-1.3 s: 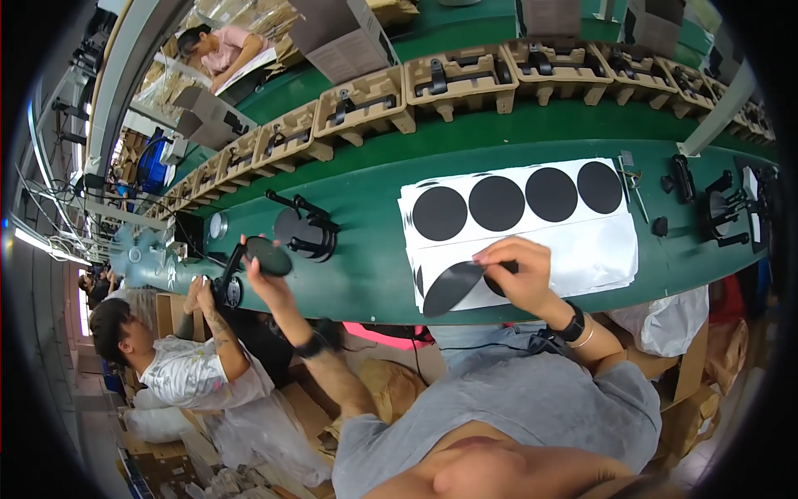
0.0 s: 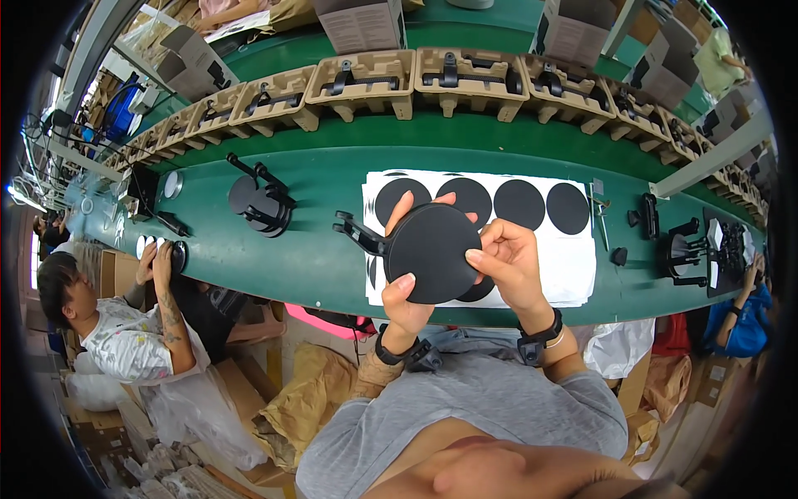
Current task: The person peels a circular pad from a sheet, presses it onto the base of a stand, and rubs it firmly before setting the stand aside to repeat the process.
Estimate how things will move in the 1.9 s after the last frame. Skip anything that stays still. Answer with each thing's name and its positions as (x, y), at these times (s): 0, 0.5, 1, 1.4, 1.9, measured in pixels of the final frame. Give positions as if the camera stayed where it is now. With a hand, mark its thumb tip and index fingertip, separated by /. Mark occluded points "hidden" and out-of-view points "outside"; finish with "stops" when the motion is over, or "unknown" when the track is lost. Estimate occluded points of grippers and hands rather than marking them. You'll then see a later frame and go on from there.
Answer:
black stand with round base: (418, 249) (388, 238) (381, 100) (384, 65) (369, 77)
black circular pad: (433, 253) (401, 238) (398, 101) hidden hidden
left hand: (405, 275)/(411, 190) (370, 256)/(368, 188) (382, 223)/(427, 197) (384, 479)/(407, 479) (369, 481)/(393, 481)
right hand: (470, 252)/(478, 248) (427, 274)/(441, 233) (418, 96)/(419, 82) (404, 68)/(405, 66) (398, 122)/(418, 105)

